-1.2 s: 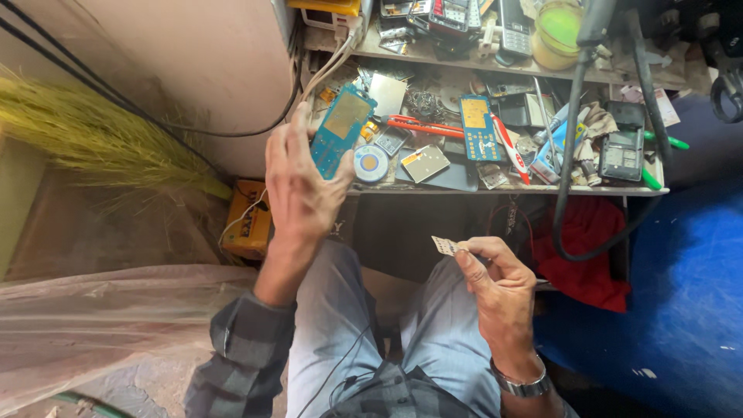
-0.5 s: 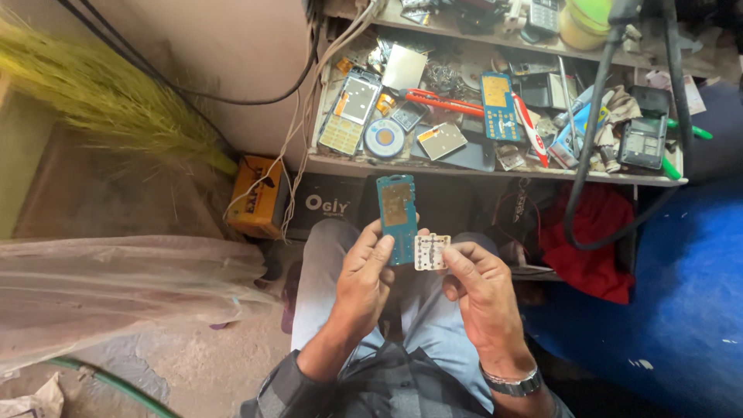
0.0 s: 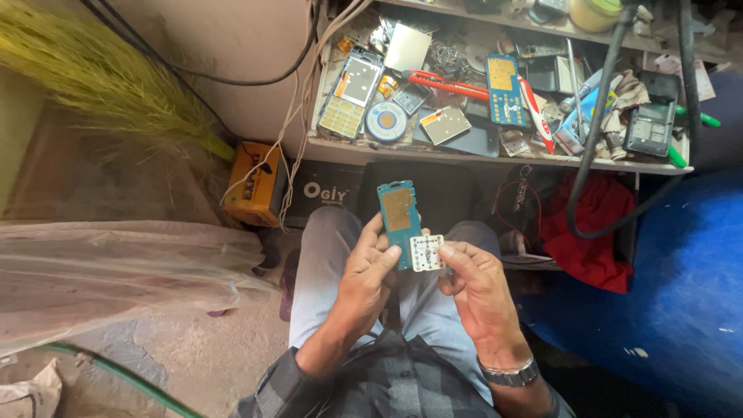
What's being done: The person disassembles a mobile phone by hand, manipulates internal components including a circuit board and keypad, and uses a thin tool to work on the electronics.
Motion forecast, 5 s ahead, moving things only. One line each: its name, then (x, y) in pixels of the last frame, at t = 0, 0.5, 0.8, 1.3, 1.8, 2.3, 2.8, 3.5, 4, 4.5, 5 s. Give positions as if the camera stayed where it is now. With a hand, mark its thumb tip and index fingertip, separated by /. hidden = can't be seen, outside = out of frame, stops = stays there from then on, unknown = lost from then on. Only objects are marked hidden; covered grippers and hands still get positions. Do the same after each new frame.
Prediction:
blue phone circuit board with gold panel: (402, 224) (401, 226) (402, 229) (426, 193) (484, 153) (502, 142) stops
white keypad membrane: (427, 252) (414, 258) (409, 257) (434, 229) (479, 197) (493, 187) (500, 189) stops
left hand: (398, 247)/(395, 207) (388, 262)/(394, 208) (383, 235)/(397, 214) (413, 191)/(395, 136) (460, 157)/(494, 123) (475, 156)/(511, 109) (468, 165)/(517, 106) (470, 167)/(514, 101) (472, 169)/(518, 101) (466, 181)/(522, 103) (463, 178)/(516, 103)
right hand: (447, 250)/(439, 254) (433, 260)/(427, 262) (428, 257)/(421, 252) (451, 230)/(443, 226) (509, 200)/(497, 194) (523, 192)/(512, 186) (526, 188)/(517, 185) (520, 190)/(516, 186) (513, 185)/(518, 183) (509, 185)/(516, 188) (510, 185)/(518, 190)

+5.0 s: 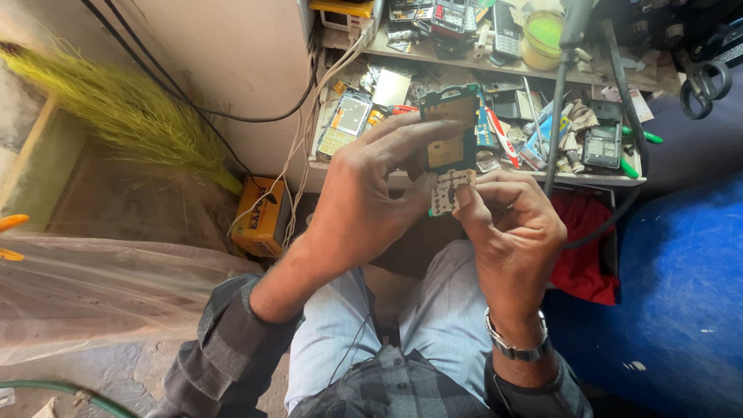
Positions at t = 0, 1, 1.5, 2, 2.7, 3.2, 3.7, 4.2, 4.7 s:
blue phone circuit board with gold panel: (449, 151) (445, 157) (441, 159) (426, 161) (447, 125) (440, 140) (421, 168) (409, 175) (400, 174)
white keypad membrane: (452, 192) (448, 196) (446, 197) (432, 199) (446, 170) (443, 185) (428, 205) (417, 206) (404, 202)
left hand: (422, 181)/(449, 120) (431, 179)/(448, 119) (440, 205)/(445, 194) (425, 201)/(432, 200) (438, 182)/(441, 167) (446, 204)/(450, 195) (421, 182)/(432, 183) (419, 209)/(407, 227) (402, 204)/(407, 205)
right hand: (461, 187)/(469, 192) (465, 193)/(466, 173) (462, 194)/(461, 177) (473, 205)/(451, 192) (464, 203)/(455, 187) (462, 198)/(448, 204) (444, 211)/(438, 221) (435, 213)/(428, 223) (435, 213)/(420, 218)

